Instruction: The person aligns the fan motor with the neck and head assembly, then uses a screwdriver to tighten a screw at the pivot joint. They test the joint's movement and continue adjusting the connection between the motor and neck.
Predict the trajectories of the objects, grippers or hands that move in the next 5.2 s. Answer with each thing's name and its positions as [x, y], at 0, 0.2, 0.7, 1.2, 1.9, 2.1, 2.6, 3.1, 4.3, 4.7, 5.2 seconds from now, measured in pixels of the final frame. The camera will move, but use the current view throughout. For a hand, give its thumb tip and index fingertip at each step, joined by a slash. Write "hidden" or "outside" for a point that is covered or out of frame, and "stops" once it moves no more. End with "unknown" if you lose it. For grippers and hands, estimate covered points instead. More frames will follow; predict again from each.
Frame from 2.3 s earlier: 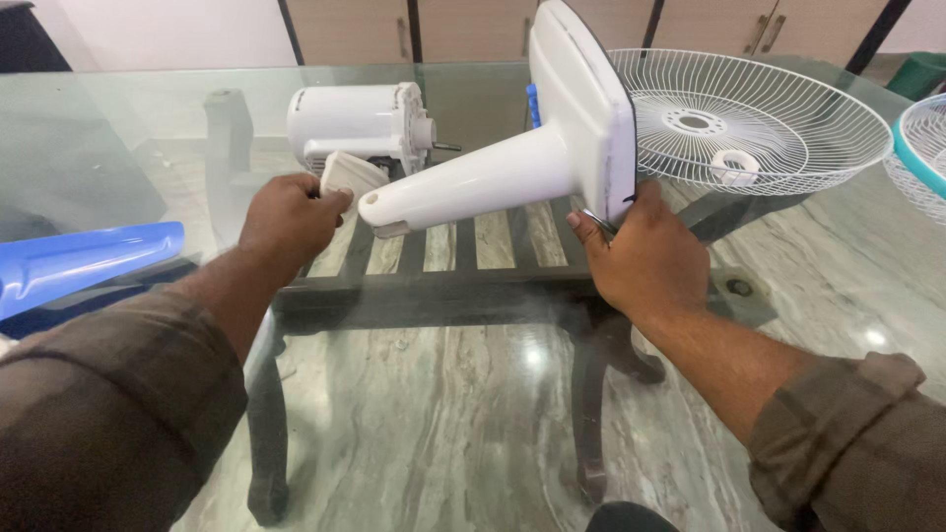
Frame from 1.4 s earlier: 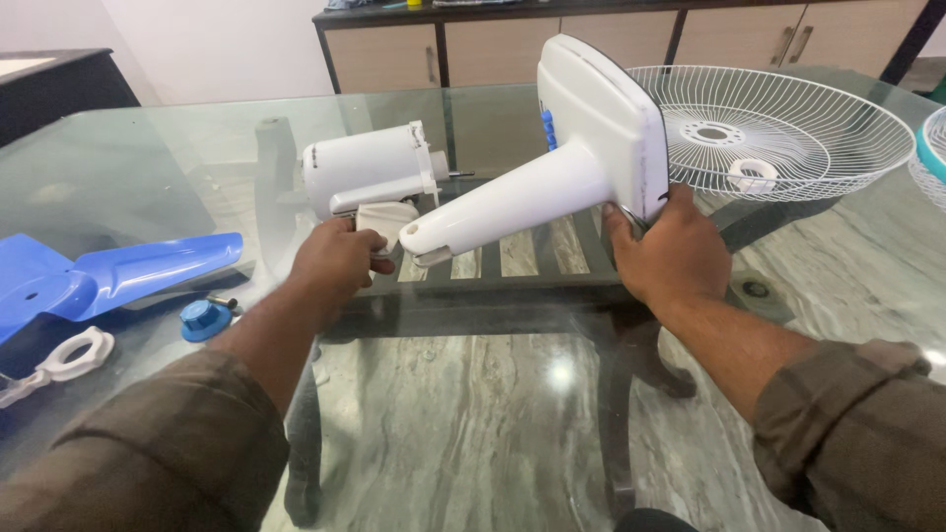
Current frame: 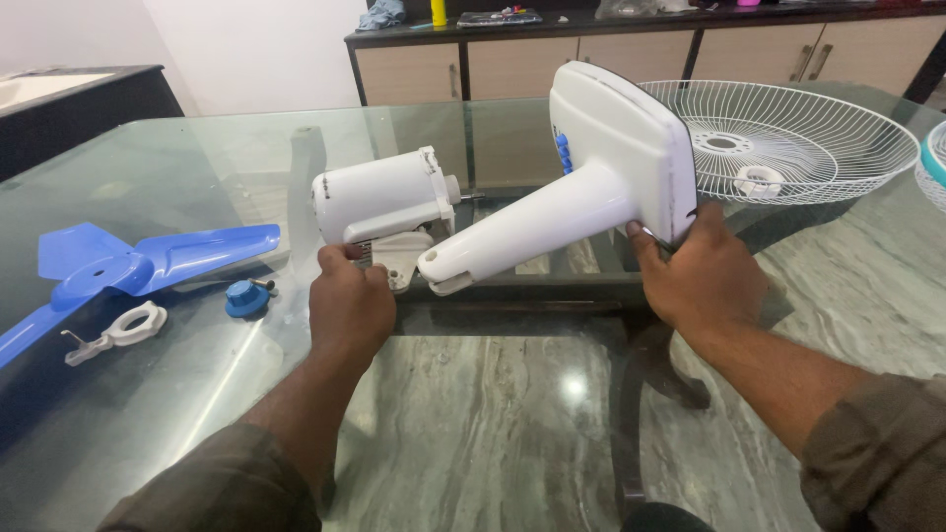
white fan motor housing: [381, 201] [376, 203] [378, 202] [384, 199] [358, 214] [354, 216] [350, 222] [340, 231] stops
green-handled screwdriver: [650, 235] [650, 236] [650, 237] [650, 240] hidden hidden hidden hidden [622, 285] [613, 281] [608, 283]
left hand: [376, 263]/[348, 253] [382, 269]/[364, 267] [359, 258]/[305, 168] [370, 257]/[346, 168] [385, 242]/[289, 203] [390, 244]/[287, 206] [391, 277]/[289, 208] [328, 288]/[232, 224] [258, 293]/[259, 284] [349, 296]/[335, 295] [503, 306]/[504, 297]
right hand: [631, 233]/[688, 233] [629, 232]/[691, 230] [631, 233]/[690, 226] [632, 233]/[688, 228] [616, 240]/[673, 224] [618, 240]/[675, 223] [625, 240]/[688, 215] [623, 232]/[689, 225] [596, 286]/[634, 292] [587, 284]/[627, 288] [586, 291]/[601, 283]

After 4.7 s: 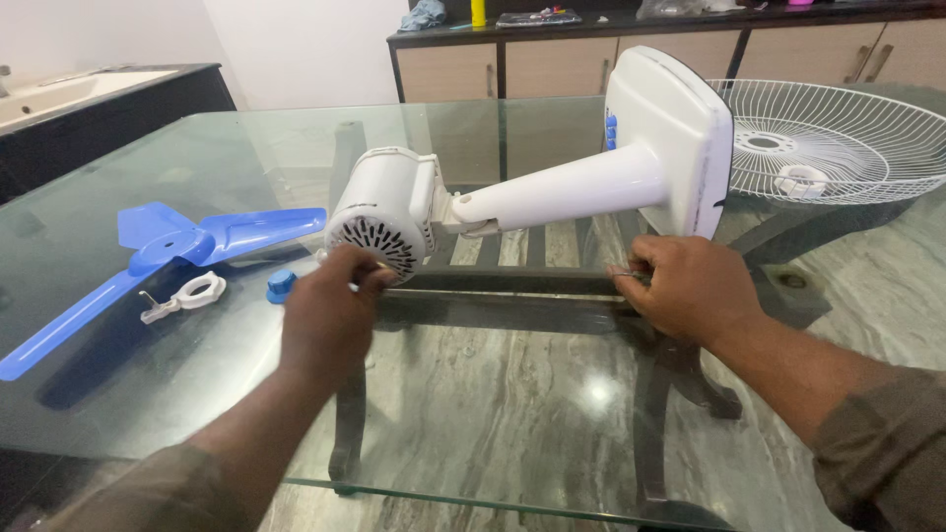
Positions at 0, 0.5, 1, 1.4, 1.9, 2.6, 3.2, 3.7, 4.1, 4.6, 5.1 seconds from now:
white fan motor housing: [384, 213] [384, 213] [384, 213] [384, 213] [380, 215] [389, 226] [401, 227] [406, 235] [406, 235] [402, 236] [393, 217]
white fan base with neck: [628, 171] [628, 171] [628, 171] [628, 171] [623, 171] [640, 176] [642, 173] [643, 177] [650, 175] [643, 173] [643, 169]
green-handled screwdriver: [639, 273] [634, 275] [611, 275] [591, 274] [584, 283] [605, 256] [605, 251] [738, 210] [737, 229] [726, 228] [725, 227]
small metal screw: hidden [528, 286] [540, 291] [564, 268] [566, 273] [576, 251] [577, 250] [708, 204] [703, 233] [692, 236] [690, 241]
small metal screw: hidden [501, 291] [486, 275] [476, 263] [483, 243] hidden hidden hidden hidden hidden hidden
left hand: [387, 275]/[374, 273] [530, 291]/[531, 283] [530, 296]/[526, 301] [501, 256]/[493, 261] [440, 201]/[477, 208] [458, 231]/[483, 227] [484, 241]/[509, 265] [375, 196]/[346, 227] [386, 208]/[392, 257] [390, 195]/[400, 240] [389, 212]/[388, 235]
right hand: [613, 276]/[652, 281] [611, 282]/[627, 275] [546, 299]/[554, 274] [565, 277]/[579, 272] [559, 276]/[576, 272] [573, 248]/[599, 244] [573, 246]/[601, 247] [730, 194]/[746, 210] [723, 200]/[729, 222] [714, 206]/[727, 224] [711, 210]/[713, 235]

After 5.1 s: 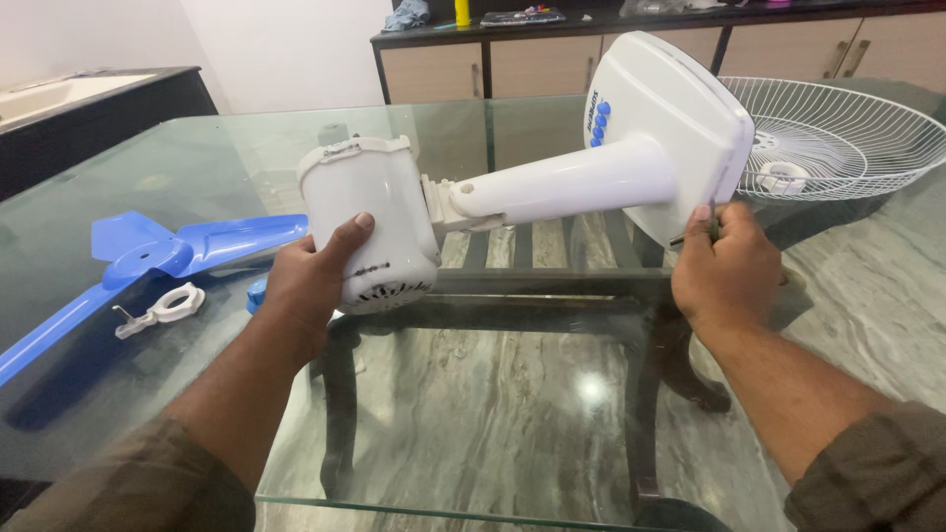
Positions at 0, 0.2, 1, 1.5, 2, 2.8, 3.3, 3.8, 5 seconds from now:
white fan base with neck: [628, 167] [627, 167] [642, 167] [641, 166] [629, 166] [656, 163] [653, 163] [651, 158] [637, 159]
green-handled screwdriver: [712, 226] [711, 224] [737, 224] [736, 222] [728, 219] [773, 225] [797, 223] [597, 241] [560, 268]
small metal screw: [677, 241] [676, 240] [695, 239] [693, 236] [686, 235] [721, 236] [743, 223] [536, 248] [500, 226]
left hand: [363, 220]/[365, 243] [369, 233]/[359, 243] [404, 287]/[338, 224] [401, 267]/[288, 205] [401, 253]/[300, 266] [462, 228]/[481, 231] [465, 241]/[481, 239] stops
right hand: [698, 210]/[700, 235] [697, 207]/[700, 233] [721, 207]/[707, 233] [718, 200]/[711, 232] [710, 202]/[714, 228] [758, 201]/[738, 234] [797, 197]/[770, 220] [536, 233]/[548, 207] [537, 262]/[518, 220]

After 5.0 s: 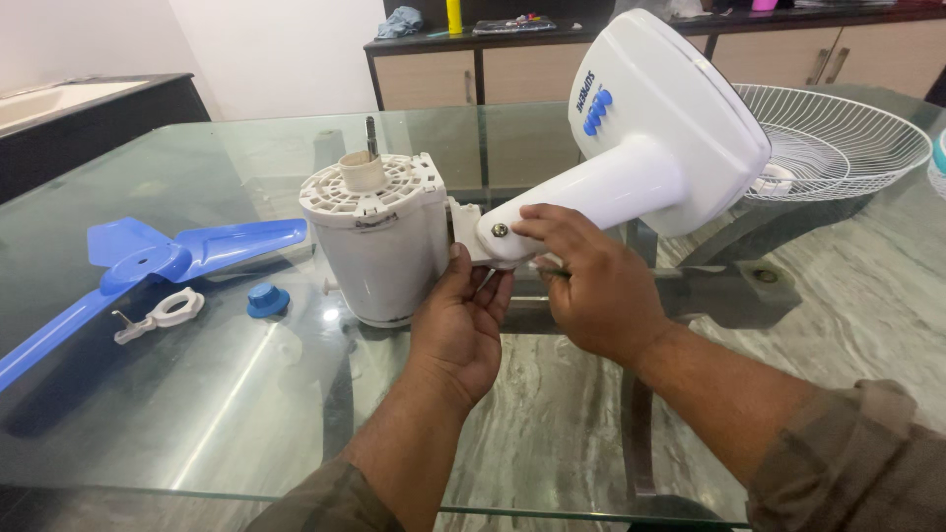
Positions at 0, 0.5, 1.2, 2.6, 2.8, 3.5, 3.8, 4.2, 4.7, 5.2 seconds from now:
green-handled screwdriver: [559, 272] [575, 264] [593, 256] [537, 156] [531, 157] [533, 156] [518, 165] stops
right hand: [535, 266]/[517, 225] [555, 265]/[505, 223] [590, 280]/[587, 261] [533, 151]/[538, 118] [528, 155]/[535, 122] [524, 162]/[538, 97] [514, 143]/[516, 68] [522, 127]/[519, 94] [523, 129]/[529, 113] [515, 126]/[526, 112]

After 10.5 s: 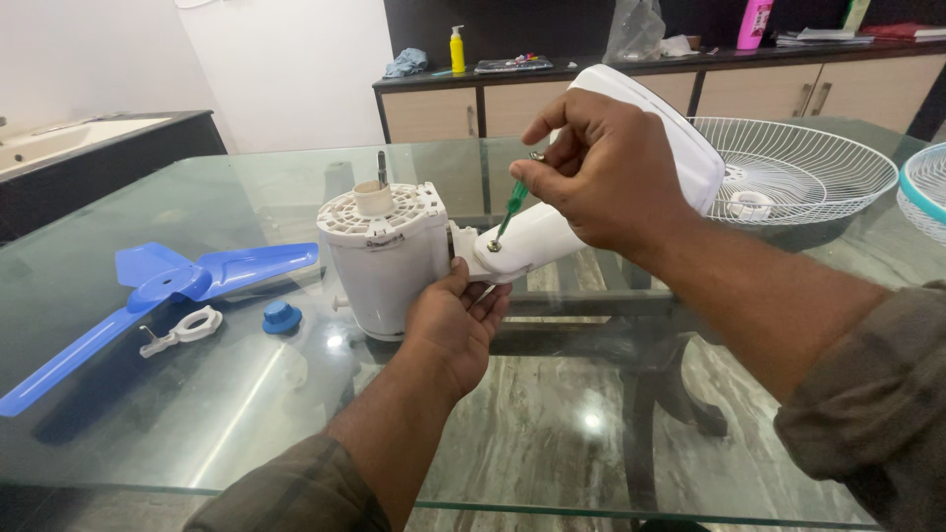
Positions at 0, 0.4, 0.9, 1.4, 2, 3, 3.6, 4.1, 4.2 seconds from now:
left hand: [458, 263]/[479, 266] [458, 262]/[479, 265] [457, 261]/[480, 265] [458, 260]/[481, 264] [457, 262]/[480, 265] [457, 261]/[480, 265] [457, 260]/[480, 263] [493, 239]/[496, 258] [494, 240]/[496, 260]
right hand: [520, 171]/[526, 145] [518, 172]/[527, 159] [525, 166]/[532, 149] [519, 166]/[517, 147] [514, 172]/[522, 155] [516, 160]/[517, 144] [523, 173]/[544, 160] [543, 161]/[540, 145] [540, 163]/[542, 144]

